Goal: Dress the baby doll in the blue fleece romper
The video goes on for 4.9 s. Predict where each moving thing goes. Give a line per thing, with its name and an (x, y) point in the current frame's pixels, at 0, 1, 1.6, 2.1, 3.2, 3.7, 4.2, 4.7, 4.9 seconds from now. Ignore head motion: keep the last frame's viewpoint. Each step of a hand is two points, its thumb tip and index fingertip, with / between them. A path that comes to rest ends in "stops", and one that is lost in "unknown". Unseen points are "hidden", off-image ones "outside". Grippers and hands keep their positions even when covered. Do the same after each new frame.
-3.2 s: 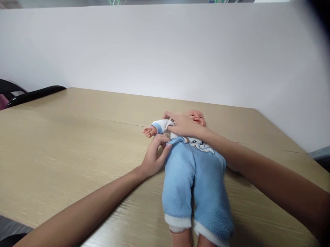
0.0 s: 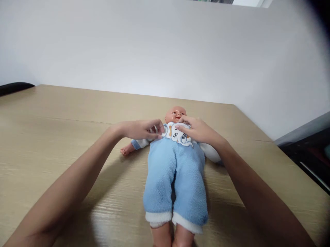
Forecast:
baby doll in white top: (176, 148) (174, 150) (174, 151) (174, 153) (170, 151) stops
blue fleece romper: (176, 171) (174, 172) (173, 173) (172, 174) (168, 172) stops
left hand: (161, 138)/(162, 134) (192, 135)/(190, 130) (206, 139)/(206, 135) (203, 137)/(204, 137) (194, 131)/(190, 133) (188, 128)/(189, 126) (185, 129)/(188, 127) stops
right hand: (176, 126)/(180, 130) (213, 161)/(215, 148) (212, 134)/(215, 127) (201, 143)/(198, 136) (199, 137)/(199, 141) unknown

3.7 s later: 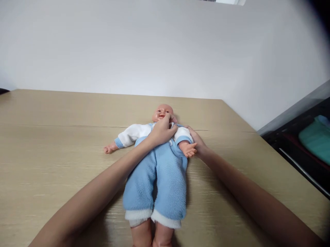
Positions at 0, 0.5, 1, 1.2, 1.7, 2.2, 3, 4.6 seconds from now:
left hand: (175, 125)/(176, 123) (172, 126)/(175, 124) (173, 127)/(177, 126) (174, 127)/(176, 126) (183, 129)/(181, 126) (190, 142)/(180, 144) (189, 138)/(184, 138) (174, 120)/(174, 117)

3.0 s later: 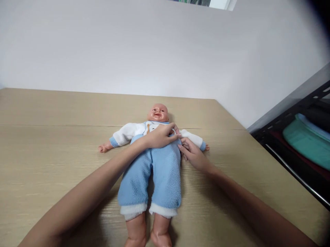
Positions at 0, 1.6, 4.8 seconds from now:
blue fleece romper: (153, 169) (148, 169) (107, 153)
left hand: (182, 135)/(178, 136) (168, 118)/(168, 115) unknown
right hand: (177, 145)/(178, 147) (171, 147)/(167, 143) (144, 143)/(146, 142)

